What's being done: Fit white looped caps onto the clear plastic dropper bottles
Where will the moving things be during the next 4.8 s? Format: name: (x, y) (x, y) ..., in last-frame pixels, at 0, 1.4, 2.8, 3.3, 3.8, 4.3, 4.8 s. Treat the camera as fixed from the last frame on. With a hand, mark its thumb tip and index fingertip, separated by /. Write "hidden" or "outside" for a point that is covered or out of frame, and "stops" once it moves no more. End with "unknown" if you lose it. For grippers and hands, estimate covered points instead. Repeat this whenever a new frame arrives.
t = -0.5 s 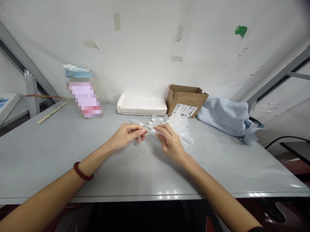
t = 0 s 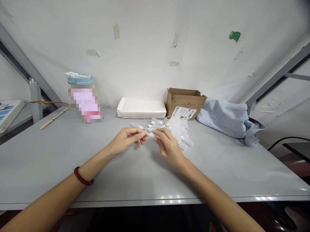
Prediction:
clear dropper bottle with white looped cap: (154, 135) (155, 135) (152, 139) (154, 136) (153, 138) (119, 123) (119, 135)
clear dropper bottle with white looped cap: (137, 125) (137, 125) (137, 125) (137, 125) (137, 125) (136, 126) (135, 117)
left hand: (146, 134)/(147, 139) (145, 135)/(147, 140) (145, 139)/(146, 145) (144, 135)/(145, 135) (141, 135)/(145, 139) (109, 120)/(110, 122) (107, 131)/(107, 135)
right hand: (157, 138)/(150, 133) (159, 138)/(151, 132) (157, 143)/(147, 138) (155, 138)/(151, 134) (154, 140)/(149, 136) (143, 130)/(139, 124) (133, 119)/(132, 113)

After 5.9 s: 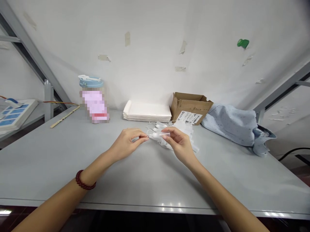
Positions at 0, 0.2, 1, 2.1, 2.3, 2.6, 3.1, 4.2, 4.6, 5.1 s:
clear dropper bottle with white looped cap: (160, 135) (160, 136) (160, 136) (157, 138) (160, 134) (160, 136) (158, 137) (137, 124) (130, 135) hidden
left hand: (148, 138)/(149, 140) (149, 138)/(150, 140) (148, 138)/(149, 141) (147, 140)/(148, 143) (148, 139)/(149, 138) (148, 138)/(150, 140) (148, 139)/(150, 141) (127, 128)/(126, 132) (117, 140)/(112, 146) (138, 131)/(140, 137)
right hand: (164, 135)/(162, 132) (164, 136)/(162, 133) (164, 135)/(162, 133) (163, 138)/(157, 136) (166, 135)/(160, 132) (165, 135)/(159, 133) (164, 137)/(159, 134) (159, 140)/(154, 134) (158, 140)/(152, 138) (160, 140)/(154, 134)

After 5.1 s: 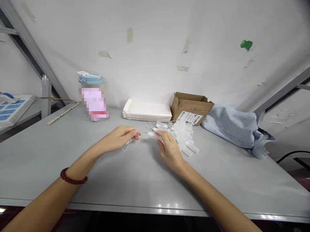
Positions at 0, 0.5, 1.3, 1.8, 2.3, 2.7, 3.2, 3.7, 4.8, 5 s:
left hand: (138, 130)/(140, 137) (142, 135)/(140, 140) (143, 135)/(142, 140) (142, 135)/(141, 141) (142, 137)/(142, 142) (143, 138)/(144, 144) (141, 135)/(136, 143) (142, 132)/(137, 140) (140, 129)/(134, 142) (144, 137)/(141, 142)
right hand: (160, 140)/(154, 133) (161, 140)/(155, 133) (158, 143)/(152, 137) (159, 144)/(151, 137) (161, 144)/(151, 137) (159, 145)/(150, 137) (154, 146)/(149, 139) (156, 139)/(152, 138) (159, 139)/(156, 134) (157, 139)/(155, 135)

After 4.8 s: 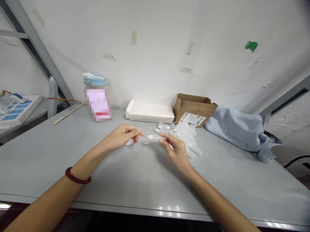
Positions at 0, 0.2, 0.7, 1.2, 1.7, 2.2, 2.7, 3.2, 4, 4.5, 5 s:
clear dropper bottle with white looped cap: (155, 138) (155, 139) (139, 140) (138, 139) (139, 138) (137, 133) (141, 131) stops
clear dropper bottle with white looped cap: hidden hidden hidden hidden (160, 138) (159, 139) (161, 138) (159, 139) (157, 142) (156, 146) (156, 144)
left hand: (143, 130)/(136, 143) (146, 138)/(143, 144) (137, 146)/(128, 152) (135, 143)/(124, 149) (138, 140)/(131, 136) (136, 133)/(130, 132) (149, 133)/(148, 145) (148, 135)/(144, 144) (150, 135)/(145, 146) (151, 140)/(146, 149) (152, 141)/(147, 148)
right hand: (161, 140)/(158, 136) (160, 141)/(157, 136) (158, 140)/(157, 132) (160, 141)/(159, 132) (163, 141)/(157, 131) (165, 141)/(155, 136) (163, 139)/(154, 136) (161, 143)/(155, 137) (159, 146)/(153, 140) (157, 149)/(151, 144) (158, 148)/(151, 143)

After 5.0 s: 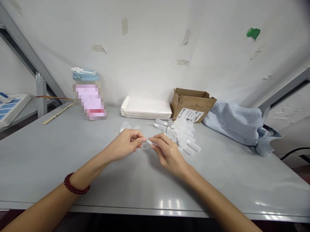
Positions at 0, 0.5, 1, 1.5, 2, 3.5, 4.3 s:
clear dropper bottle with white looped cap: (152, 142) (152, 145) (155, 138) (154, 134) (151, 137) (139, 131) (140, 130)
left hand: (147, 139)/(143, 147) (148, 140)/(145, 149) (143, 133)/(145, 136) (144, 131)/(142, 137) (142, 141)/(138, 147) (135, 135)/(126, 140) (141, 132)/(142, 129)
right hand: (154, 146)/(147, 142) (154, 146)/(147, 143) (155, 142)/(151, 135) (159, 139)/(155, 131) (160, 138)/(156, 131) (163, 139)/(166, 139) (160, 140)/(155, 136)

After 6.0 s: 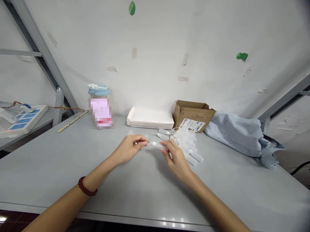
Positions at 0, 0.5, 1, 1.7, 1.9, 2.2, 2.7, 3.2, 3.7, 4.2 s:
clear dropper bottle with white looped cap: (158, 146) (158, 147) (157, 148) (159, 144) (158, 144) (156, 145) (155, 146) (138, 127) (131, 134) (133, 134)
left hand: (147, 143)/(150, 146) (147, 144)/(150, 147) (147, 146)/(151, 150) (147, 143)/(149, 144) (148, 143)/(149, 147) (148, 143)/(147, 150) (148, 146)/(147, 153) (132, 133)/(131, 138) (124, 137)/(120, 144) unknown
right hand: (163, 149)/(158, 146) (163, 149)/(158, 146) (162, 150)/(157, 148) (164, 147)/(159, 144) (163, 147)/(158, 144) (162, 148)/(156, 145) (160, 147)/(155, 146) (159, 145)/(159, 133) (159, 146)/(158, 141) (163, 143)/(160, 142)

